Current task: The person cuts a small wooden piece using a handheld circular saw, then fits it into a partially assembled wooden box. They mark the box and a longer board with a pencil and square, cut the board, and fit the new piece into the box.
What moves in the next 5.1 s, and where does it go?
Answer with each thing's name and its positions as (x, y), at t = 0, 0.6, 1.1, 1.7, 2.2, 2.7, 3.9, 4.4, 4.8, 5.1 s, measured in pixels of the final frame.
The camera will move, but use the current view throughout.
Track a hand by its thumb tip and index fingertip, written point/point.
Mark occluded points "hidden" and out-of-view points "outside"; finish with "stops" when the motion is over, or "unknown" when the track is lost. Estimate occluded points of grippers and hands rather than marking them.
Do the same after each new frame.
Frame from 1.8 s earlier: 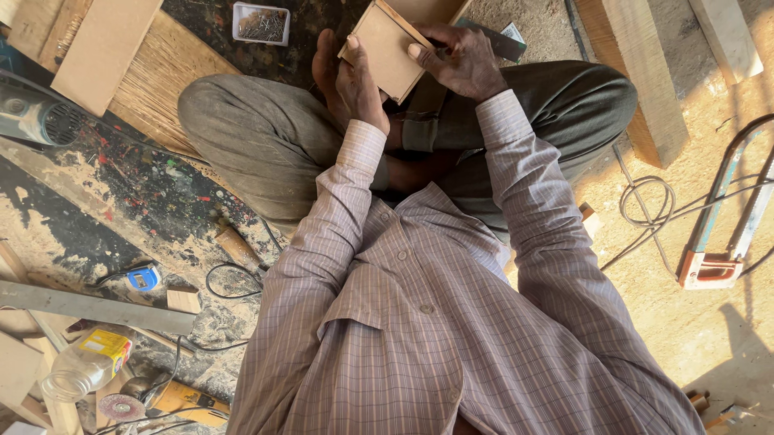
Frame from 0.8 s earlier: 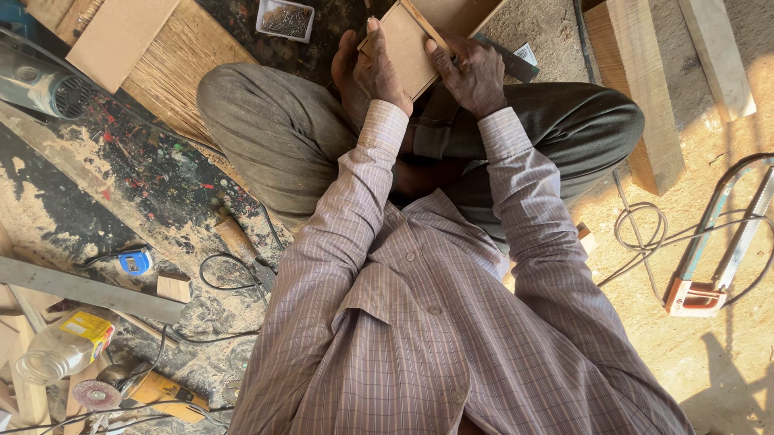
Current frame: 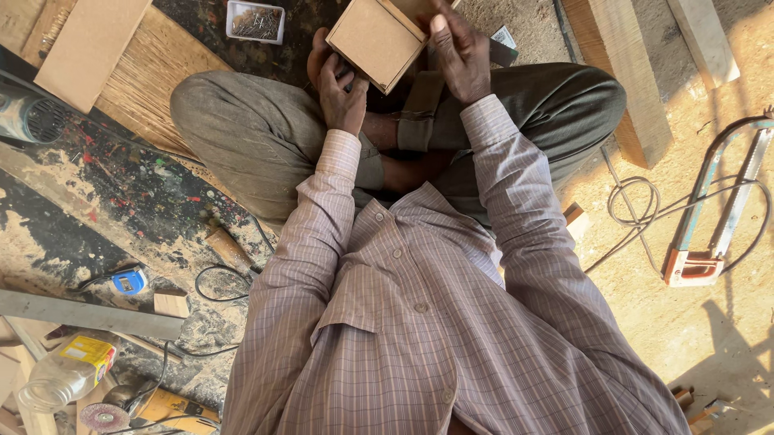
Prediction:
open wooden box with divider: (405, 17) (410, 10) outside (329, 53) (424, 152) (439, 172) stops
small square wooden panel: (374, 42) (377, 42) (273, 33) (281, 154) (381, 188) (398, 193) (396, 199) (396, 198) (396, 199) (399, 192)
orange pencil: hidden hidden hidden hidden (534, 51) (410, 183) (395, 192) (397, 191) (398, 193) (419, 228)
left hand: (370, 59)/(333, 39) (357, 39)/(366, 45) (293, 65)/(264, 50) (271, 165)/(264, 145) (362, 191)/(343, 160) (376, 198)/(358, 161) (379, 200)/(355, 159) (379, 199)/(356, 159) (379, 199)/(358, 161) (376, 197)/(359, 166)
right hand: (432, 18)/outside (449, 21)/(461, 4) (371, 21)/outside outside (592, 62)/(591, 63) (405, 186)/(414, 176) (381, 194)/(377, 182) (382, 196)/(379, 184) (383, 196)/(381, 185) (403, 229)/(399, 220)

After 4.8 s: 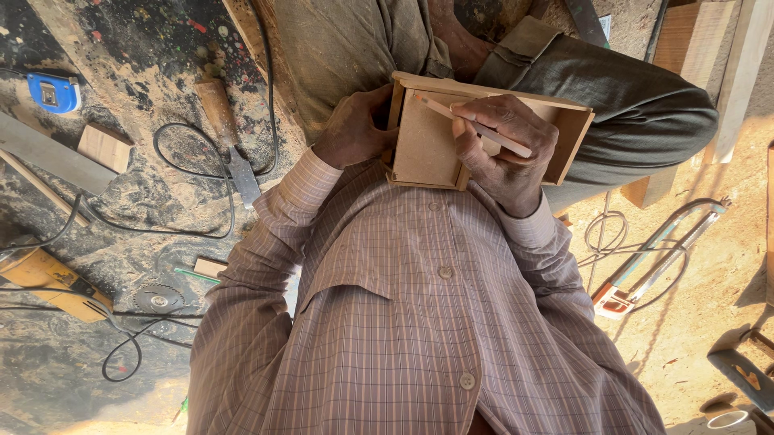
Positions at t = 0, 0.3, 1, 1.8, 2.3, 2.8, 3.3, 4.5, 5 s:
orange pencil: (476, 126) (482, 171) (461, 198) (459, 198) (459, 198) (458, 199) (457, 196) (468, 188) (460, 202)
right hand: (456, 123)/(461, 109) (464, 167)/(464, 155) (437, 196)/(437, 183) (440, 197)/(441, 184) (438, 195)/(439, 185) (437, 198)/(438, 185) (436, 193)/(437, 184) (451, 186)/(450, 176) (439, 197)/(441, 191)

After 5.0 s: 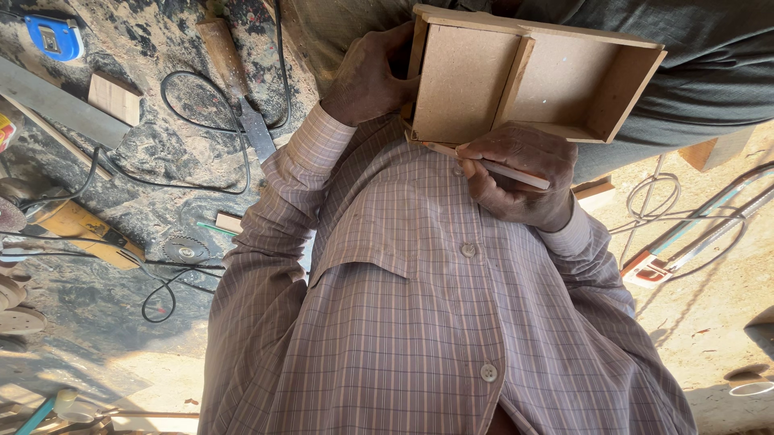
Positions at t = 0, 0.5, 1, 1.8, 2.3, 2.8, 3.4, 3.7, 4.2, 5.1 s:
small square wooden panel: (464, 85) (463, 84) (462, 85) (460, 86) (459, 85) (463, 79) (458, 77) stops
orange pencil: (489, 166) (485, 164) (484, 164) (484, 166) (565, 89) (541, 50) (527, 2) (534, 57) (529, 61) (531, 46)
left hand: (440, 79)/(431, 24) (439, 80)/(430, 22) (437, 79)/(427, 18) (437, 81)/(428, 21) (435, 79)/(428, 24) (435, 77)/(426, 23) (412, 93)/(407, 90) (421, 102)/(416, 106) (421, 102)/(410, 113) (409, 87)/(385, 124)
right hand: (464, 159)/(467, 153) (462, 158)/(465, 151) (461, 159)/(464, 152) (462, 159)/(463, 153) (553, 108)/(545, 77) (520, 41)/(515, 12) (524, 37)/(506, 10) (507, 73)/outside (497, 141)/(515, 15) (498, 132)/(515, 17)

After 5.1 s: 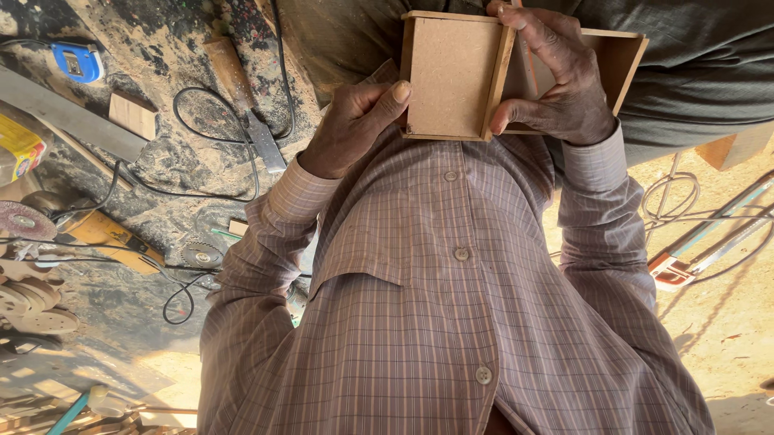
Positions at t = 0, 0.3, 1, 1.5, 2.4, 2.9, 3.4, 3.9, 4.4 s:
open wooden box with divider: (518, 79) (518, 78) (517, 78) (514, 84) (511, 67) outside outside stops
small square wooden panel: (452, 79) (452, 80) (452, 77) (447, 83) (328, 74) (354, 93) (340, 87) (366, 39) (374, 21)
orange pencil: (526, 51) (525, 48) (520, 19) (513, 25) outside hidden hidden hidden outside
left hand: (406, 95)/(385, 132) (402, 92)/(382, 129) (427, 95)/(419, 106) (435, 102)/(419, 112) (300, 90)/(293, 69) (339, 69)/(327, 46) (332, 60)/(321, 45) (328, 28)/(319, 12) (336, 25)/(325, 7)
right hand: (497, 137)/(508, 22) (496, 138)/(512, 21) (495, 136)/(508, 21) (486, 134)/(508, 24) (524, 68)/(539, 23) unknown

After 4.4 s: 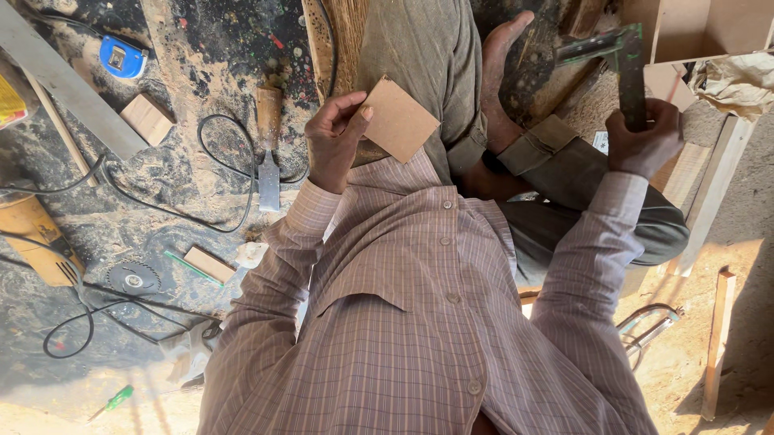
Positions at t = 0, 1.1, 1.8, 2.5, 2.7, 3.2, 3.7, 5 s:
small square wooden panel: (397, 120) (390, 131) (389, 130) (389, 130) (389, 130) (389, 129) (388, 130) (376, 131)
orange pencil: (672, 91) (452, 117) (446, 123) (447, 120) (447, 118) (446, 119) (448, 120) (436, 126)
dark metal try square: (628, 66) (396, 104) (395, 103) (396, 102) (397, 102) (396, 103) (396, 105) (380, 117)
left hand: (367, 112)/(362, 97) (365, 108)/(349, 83) (370, 103)/(354, 76) (371, 102)/(355, 85) (370, 102)/(355, 91) (370, 100)/(352, 93) (365, 102)/(349, 94) (349, 104)/(336, 96)
right hand: (626, 120)/(641, 104) (422, 155)/(444, 126) (419, 160)/(441, 130) (419, 160)/(440, 130) (419, 160)/(440, 129) (418, 160)/(439, 130) (415, 164)/(441, 134) (401, 169)/(429, 134)

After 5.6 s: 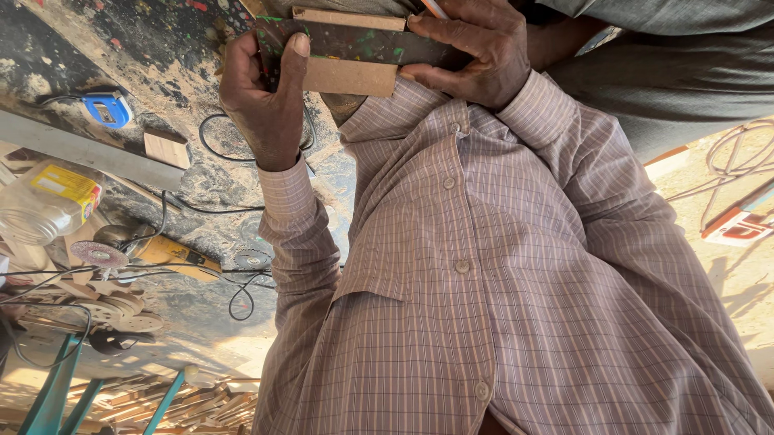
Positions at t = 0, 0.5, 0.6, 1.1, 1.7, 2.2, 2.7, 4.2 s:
small square wooden panel: (348, 58) (348, 58) (349, 57) (356, 59) (360, 58) (363, 55) (368, 51) (370, 49)
orange pencil: (434, 8) (436, 14) (436, 14) (439, 12) (443, 10) (442, 3) outside outside
dark metal try square: (343, 41) (341, 40) (342, 40) (347, 41) (352, 39) (356, 36) (360, 32) (364, 30)
left hand: (299, 43)/(282, 42) (298, 43)/(281, 43) (297, 42)/(282, 43) (301, 42)/(286, 43) (312, 40)/(289, 43) (319, 36)/(292, 47) (325, 33)/(290, 19) (328, 31)/(290, 9)
right hand: (410, 83)/(420, 21) (414, 81)/(415, 24) (415, 79)/(417, 24) (419, 75)/(425, 29) (419, 71)/(427, 23) (418, 70)/(427, 18) (426, 66)/(435, 11) (423, 64)/(434, 11)

